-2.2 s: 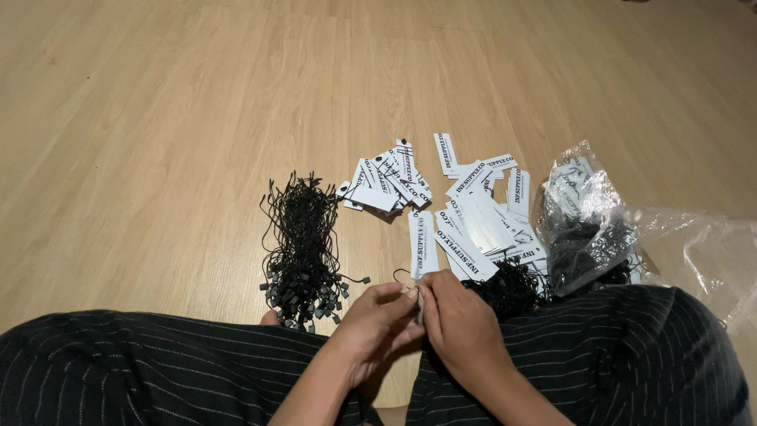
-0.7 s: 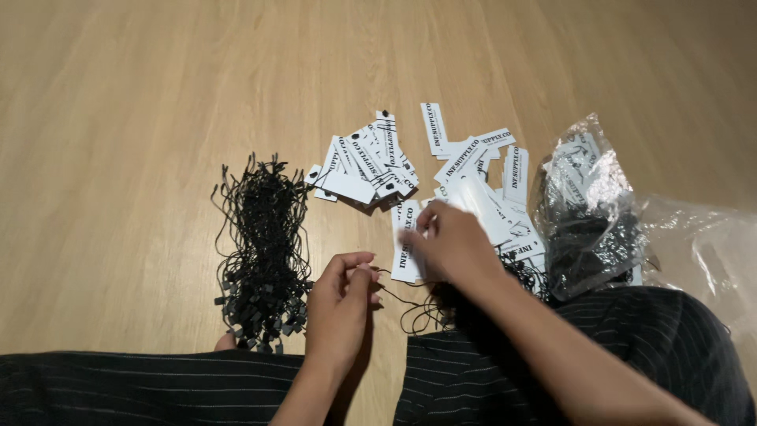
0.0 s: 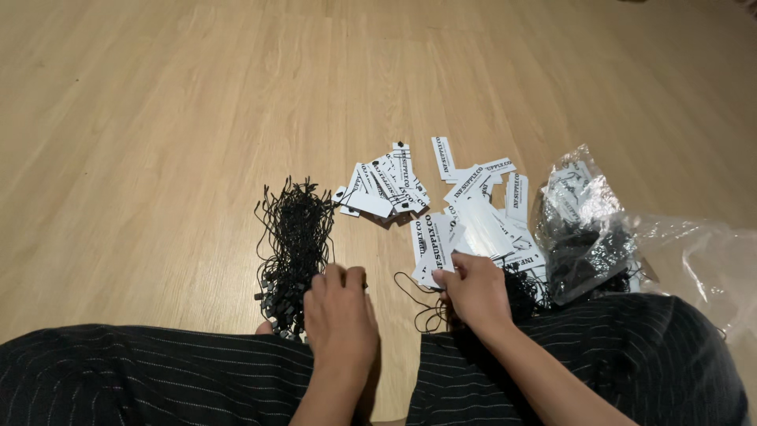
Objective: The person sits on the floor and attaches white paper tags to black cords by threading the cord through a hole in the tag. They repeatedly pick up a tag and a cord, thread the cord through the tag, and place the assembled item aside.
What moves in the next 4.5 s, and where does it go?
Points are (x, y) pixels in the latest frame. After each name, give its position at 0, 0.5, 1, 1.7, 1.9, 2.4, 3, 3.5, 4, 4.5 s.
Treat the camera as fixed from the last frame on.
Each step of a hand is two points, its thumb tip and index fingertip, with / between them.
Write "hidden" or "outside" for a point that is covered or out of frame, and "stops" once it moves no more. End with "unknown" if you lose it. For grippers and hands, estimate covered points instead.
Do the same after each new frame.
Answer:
white paper tag: (435, 248) (442, 250) (395, 253) (398, 262) (397, 274) (360, 260) (355, 259) (357, 256) (337, 271) (372, 273)
black cord with fastener: hidden hidden hidden hidden hidden (405, 305) (392, 301) (396, 290) (390, 286) (398, 291)
left hand: (361, 298)/(358, 271) (334, 310)/(354, 266) (388, 277)/(394, 264) (415, 300)/(412, 286) (417, 305)/(427, 301) (388, 281)/(398, 277) (383, 279)/(395, 281) (389, 276)/(391, 285) (382, 272)/(385, 279) (397, 284)/(409, 292)
right hand: (438, 272)/(467, 283) (450, 269)/(452, 277) (404, 280)/(407, 294) (413, 321)/(411, 302) (419, 299)/(418, 277) (419, 304)/(422, 285) (383, 318)/(383, 325) (406, 286)/(403, 300) (398, 285)/(391, 294) (402, 284)/(400, 306)

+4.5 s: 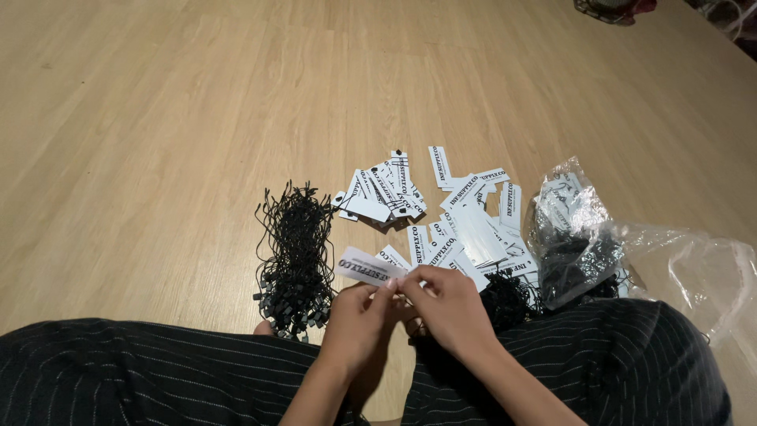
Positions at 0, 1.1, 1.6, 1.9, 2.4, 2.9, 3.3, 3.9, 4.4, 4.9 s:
white paper tag: (373, 271) (401, 286) (383, 269) (372, 263) (334, 250) (371, 261) (379, 265) (399, 283) (410, 324) (409, 322)
black cord with fastener: (397, 288) hidden hidden (405, 293) (397, 315) (393, 304) (400, 299) (392, 321) (397, 283) (405, 287)
left hand: (397, 281)/(408, 291) (419, 310)/(429, 294) (405, 293)/(418, 295) (395, 282)/(399, 304) (357, 272)/(371, 272) (392, 286)/(381, 309) (375, 283)/(392, 286) (396, 300)/(410, 307) (395, 285)/(389, 298) (398, 294)/(408, 303)
right hand: (402, 280)/(400, 301) (410, 308)/(412, 288) (413, 292)/(416, 298) (412, 285)/(416, 297) (452, 258)/(469, 279) (393, 303)/(397, 315) (406, 297)/(415, 309) (412, 309)/(423, 310) (404, 296)/(410, 298) (413, 280)/(416, 287)

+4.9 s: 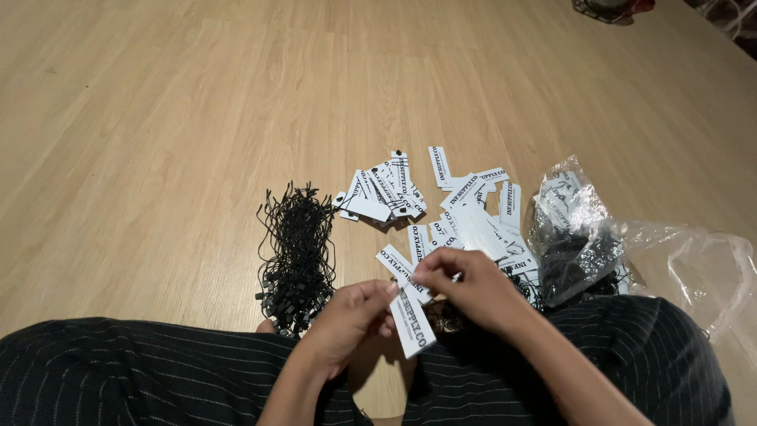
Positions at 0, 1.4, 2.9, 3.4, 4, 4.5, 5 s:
white paper tag: (409, 319) (413, 288) (404, 302) (405, 313) (414, 320) (410, 335) (408, 344)
black cord with fastener: (405, 284) (387, 274) (390, 283) (392, 284) (397, 291) (399, 304) (400, 309)
left hand: (398, 291)/(408, 301) (396, 282)/(402, 273) (398, 293)/(384, 267) (403, 295)/(396, 283) (404, 304)/(397, 282) (399, 316)/(401, 299) (403, 319)/(399, 305)
right hand: (412, 277)/(415, 284) (424, 285)/(414, 290) (403, 286)/(405, 287) (405, 286)/(409, 296) (410, 297)/(410, 294) (412, 305)/(423, 319) (411, 323)/(413, 321)

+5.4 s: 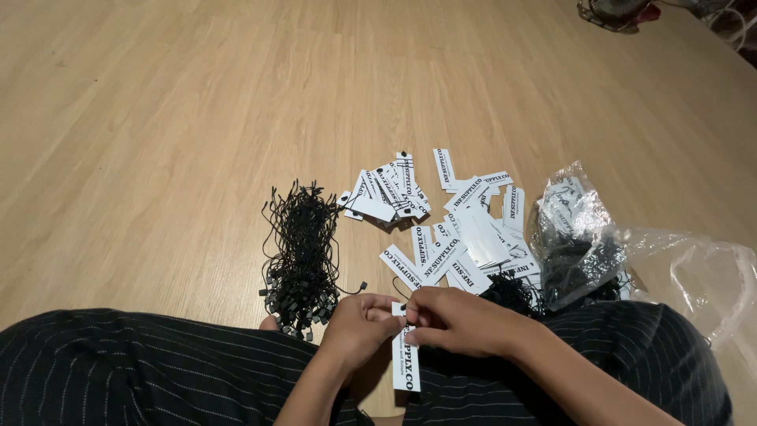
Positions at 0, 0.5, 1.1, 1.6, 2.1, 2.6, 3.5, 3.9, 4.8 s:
white paper tag: (406, 347) (407, 325) (403, 310) (390, 187) stops
black cord with fastener: (406, 318) (400, 293) (397, 279) (402, 169) (402, 169) (402, 169) hidden hidden hidden
white paper tag: (405, 270) (405, 270) (405, 270) (405, 270) (397, 254) (426, 269) (418, 282) (403, 303) (356, 268)
black cord with fastener: hidden hidden hidden hidden hidden hidden (383, 280) (388, 281) (400, 282)
left hand: (405, 321)/(401, 306) (399, 304)/(397, 289) (395, 284)/(392, 273) (389, 281)/(378, 264) (358, 284)/(341, 280) (358, 285)/(340, 273) (388, 278)/(383, 282) (399, 288)/(401, 289) (348, 255)/(342, 297)
right hand: (407, 339)/(417, 331) (405, 299)/(414, 305) (401, 284)/(405, 288) (421, 173)/(433, 163) (403, 269)/(412, 271) (419, 287)/(414, 272) (412, 296)/(417, 266) (403, 303)/(392, 281) (451, 276)/(438, 282)

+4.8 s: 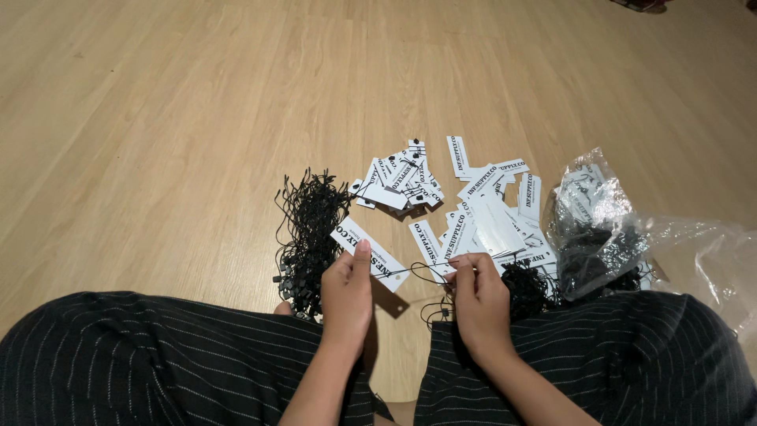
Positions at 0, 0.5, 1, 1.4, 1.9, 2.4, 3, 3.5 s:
white paper tag: (370, 253) (386, 260) (400, 269) (395, 266) (402, 271) (403, 276) (409, 278) (391, 270)
black cord with fastener: (414, 269) (404, 278) (411, 291) (420, 277) stops
left hand: (362, 241)/(356, 282) (379, 246)/(402, 257) (399, 258)/(413, 273) (393, 259)/(404, 274) (404, 272)/(406, 293) (404, 270)/(408, 289) (412, 269)/(413, 286) (378, 251)/(385, 249)
right hand: (465, 264)/(451, 269) (429, 281)/(425, 250) (425, 276)/(431, 309) (415, 284)/(435, 252) (408, 302)/(404, 294) (427, 284)/(421, 292) (427, 286)/(423, 289) (410, 305)/(413, 310)

